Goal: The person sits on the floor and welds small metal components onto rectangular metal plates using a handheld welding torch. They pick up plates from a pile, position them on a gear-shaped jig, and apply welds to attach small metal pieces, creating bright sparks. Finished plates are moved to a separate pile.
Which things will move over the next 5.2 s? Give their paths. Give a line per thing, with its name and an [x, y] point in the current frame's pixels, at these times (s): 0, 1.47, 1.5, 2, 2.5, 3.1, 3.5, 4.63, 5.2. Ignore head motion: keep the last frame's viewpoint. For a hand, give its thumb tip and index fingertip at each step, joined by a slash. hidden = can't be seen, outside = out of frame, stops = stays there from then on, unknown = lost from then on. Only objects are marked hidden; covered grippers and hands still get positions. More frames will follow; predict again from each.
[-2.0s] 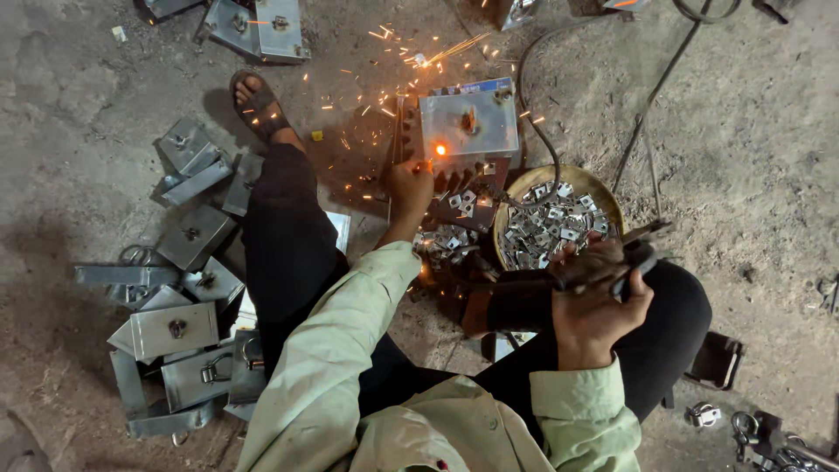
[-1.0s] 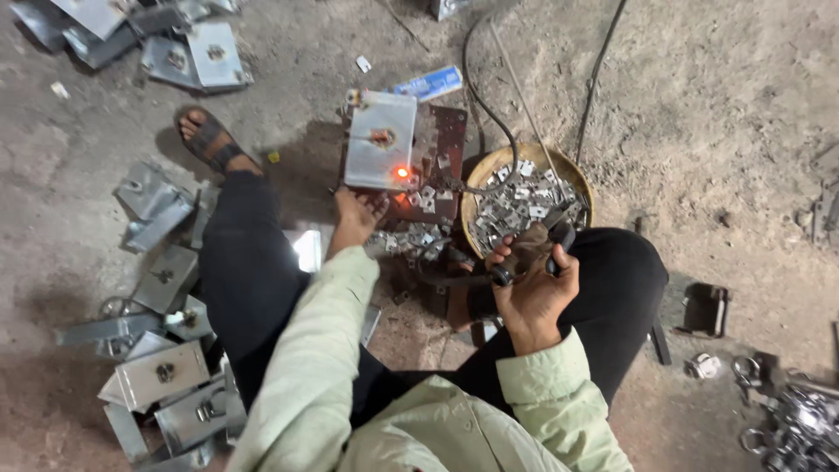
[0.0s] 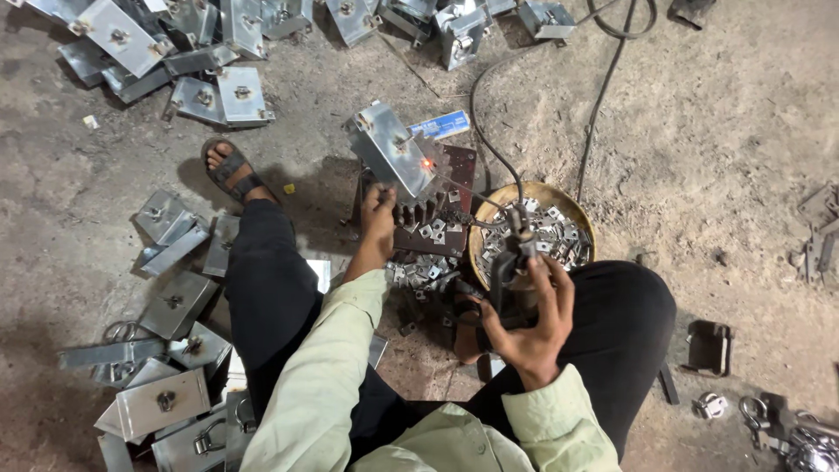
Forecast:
welding electrode holder: [518, 262] [509, 248] [508, 248] [513, 244] [513, 243] [544, 269] [486, 280] [513, 269] [514, 254]
right hand: [490, 301]/[535, 260] [482, 290]/[521, 248] [482, 290]/[523, 248] [484, 289]/[527, 249] [483, 287]/[525, 249] [535, 269]/[556, 256] [467, 305]/[505, 264] [481, 293]/[528, 247] [484, 290]/[536, 245]

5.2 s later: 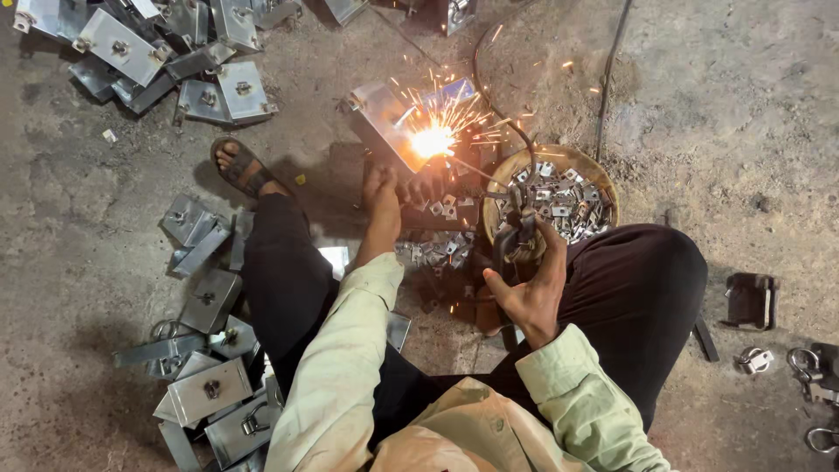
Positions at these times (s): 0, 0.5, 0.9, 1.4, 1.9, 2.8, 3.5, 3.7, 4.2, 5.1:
welding electrode holder: [519, 232] [525, 233] [553, 227] [564, 227] [560, 220] [565, 218] [513, 231] [514, 222] [583, 208] [601, 210]
rectangular metal latch plate: [391, 126] [388, 124] [392, 125] [404, 135] [376, 136] hidden hidden hidden hidden hidden
rectangular metal latch plate: hidden hidden hidden hidden hidden hidden [305, 333] [302, 326] [300, 334] [441, 130]
left hand: [393, 170]/[395, 170] [390, 168]/[392, 166] [393, 166]/[397, 164] [408, 178]/[411, 179] [382, 172]/[383, 169] [192, 250]/[181, 248] [316, 341]/[277, 344] [318, 345]/[278, 346] [298, 349]/[288, 370] [418, 177]/[399, 109]
right hand: [490, 271]/[540, 221] [489, 271]/[541, 219] [508, 256]/[577, 216] [517, 250]/[584, 216] [520, 246]/[582, 214] [531, 246]/[582, 217] [512, 231]/[505, 244] [499, 232]/[523, 230] [571, 227]/[591, 198] [587, 232]/[603, 204]

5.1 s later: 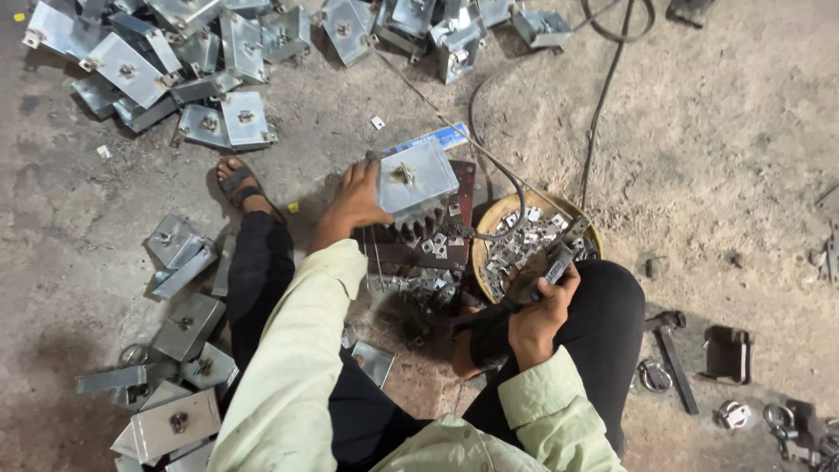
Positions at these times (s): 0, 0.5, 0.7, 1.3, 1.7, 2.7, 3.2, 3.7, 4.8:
welding electrode holder: [558, 260] [555, 256] [555, 252] [549, 257] [541, 264] [507, 273] [477, 288] [478, 294] [483, 286]
left hand: [392, 220]/[375, 156] [421, 256]/[422, 244] [419, 260]/[421, 243] [426, 262]/[418, 251] [425, 260]/[424, 256] [372, 225]/[378, 231] [375, 221]/[381, 230] [374, 222]/[378, 226] [380, 226]/[380, 223]
right hand: [545, 281]/[561, 254] [550, 271]/[559, 245] [548, 271]/[557, 243] [538, 276]/[546, 248] [530, 281]/[545, 253] [474, 296]/[523, 255] [448, 323]/[495, 279] stops

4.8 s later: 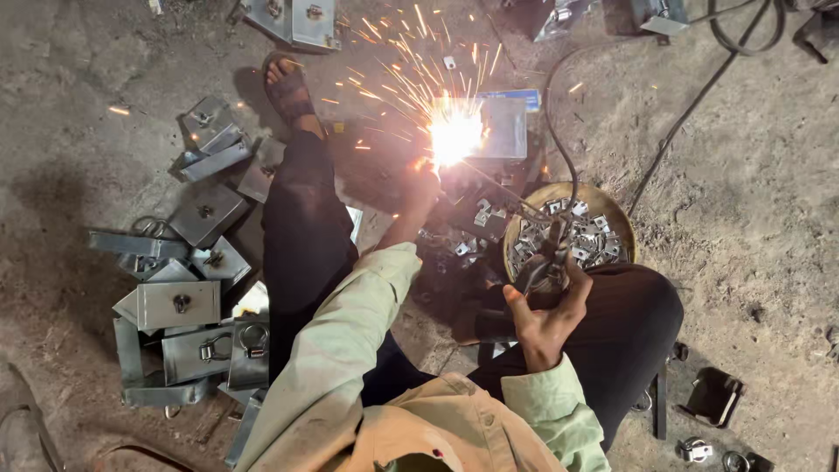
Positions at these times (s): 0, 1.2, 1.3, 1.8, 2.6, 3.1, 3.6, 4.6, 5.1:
welding electrode holder: [551, 262] [578, 259] [582, 254] [591, 266] [628, 272] [538, 248] [536, 243] [549, 233] [616, 249]
rectangular metal latch plate: [482, 128] [482, 128] [482, 128] [465, 146] [445, 111] stops
small metal tab with hole: hidden [444, 158] [445, 153] [453, 194] [489, 132] [482, 139] hidden hidden [486, 141]
left hand: [433, 167]/[433, 164] [432, 157]/[437, 168] [429, 154]/[434, 167] [402, 114]/[402, 119] [428, 148]/[424, 138] [430, 155]/[425, 147] [430, 157]/[420, 142] [431, 154]/[423, 140] [428, 150]/[427, 149]
right hand: [509, 287]/[561, 256] [605, 265]/[567, 244] [614, 265]/[573, 239] [622, 280]/[586, 251] [566, 305]/[644, 274] [505, 282]/[564, 242] [502, 273]/[561, 233] [514, 271]/[575, 228] [550, 265]/[636, 252]

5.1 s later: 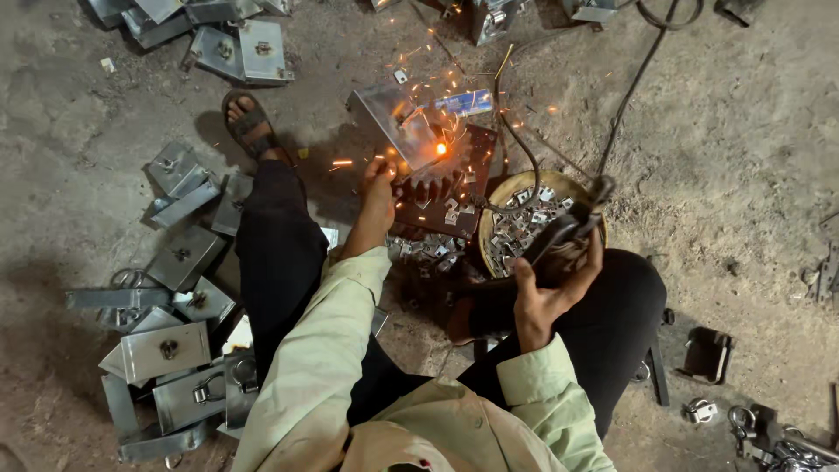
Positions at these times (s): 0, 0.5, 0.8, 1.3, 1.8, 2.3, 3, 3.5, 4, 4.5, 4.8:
welding electrode holder: [574, 229] [594, 226] [607, 225] [600, 214] [596, 219] [593, 225] [588, 230] [551, 220] [507, 243] [496, 243] [498, 250]
rectangular metal latch plate: [397, 126] [410, 128] [436, 135] stops
small metal tab with hole: [442, 148] [448, 100] [466, 103] stops
small metal tab with hole: hidden hidden hidden hidden hidden hidden [431, 185] [412, 169] [405, 166] [407, 166] hidden
left hand: [393, 165]/[392, 164] [428, 163]/[430, 163] [454, 190]/[446, 197] [446, 219]/[450, 205] [445, 209]/[439, 213] [442, 226]/[434, 213] [435, 193]/[430, 196] [407, 171]/[414, 179] [403, 167]/[409, 178] [403, 168]/[407, 179] [407, 174]/[411, 176]
right hand: [516, 256]/[593, 229] [550, 247]/[616, 227] [566, 249]/[628, 229] [564, 241]/[620, 217] [560, 247]/[614, 224] [558, 251]/[610, 227] [561, 259]/[602, 225] [535, 256]/[543, 222] [476, 275]/[527, 237] [468, 271]/[492, 247] [468, 275]/[514, 236]

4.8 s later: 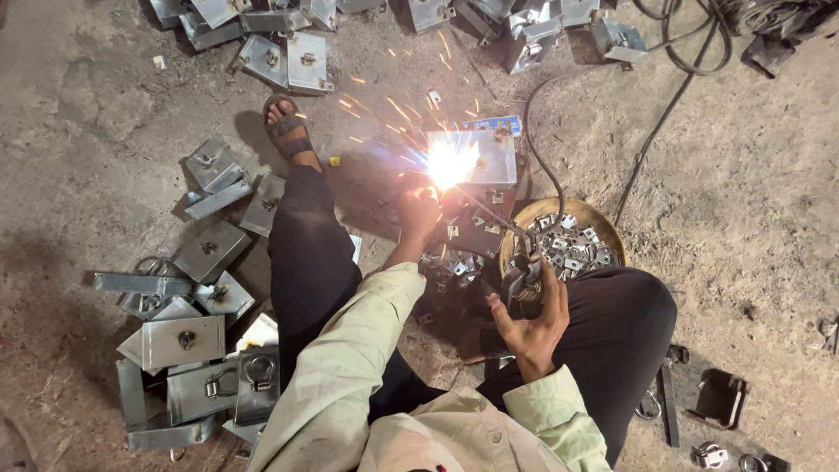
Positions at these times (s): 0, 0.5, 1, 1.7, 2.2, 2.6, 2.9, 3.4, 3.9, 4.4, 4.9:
welding electrode holder: [527, 273] [537, 278] [527, 282] [558, 278] [567, 282] [571, 280] [579, 270] [518, 278] [507, 276] [523, 257] [512, 257]
rectangular metal latch plate: [473, 157] [473, 157] [473, 157] [473, 157] [458, 167] [445, 158] [426, 137] [425, 145] [425, 144] hidden hidden
small metal tab with hole: [502, 132] [502, 132] [502, 132] [502, 132] [455, 123] [422, 112] [396, 102] [397, 111] [395, 111] hidden hidden
small metal tab with hole: hidden hidden hidden [433, 185] [459, 206] [462, 177] [464, 155] [464, 167] [467, 169] hidden hidden
left hand: [432, 194]/[434, 196] [433, 210]/[433, 213] [428, 201]/[431, 207] [418, 169]/[414, 173] [394, 157]/[405, 173] [410, 153]/[418, 154] [402, 155]/[399, 146] [405, 163]/[403, 154] stops
right hand: [495, 294]/[544, 261] [507, 300]/[554, 263] [500, 305]/[548, 269] [582, 281]/[552, 265] [586, 285]/[558, 269] [570, 294]/[562, 272] [538, 294]/[605, 269] [486, 304]/[538, 272] [481, 299]/[528, 262] [488, 285]/[545, 250] [485, 284]/[534, 243]

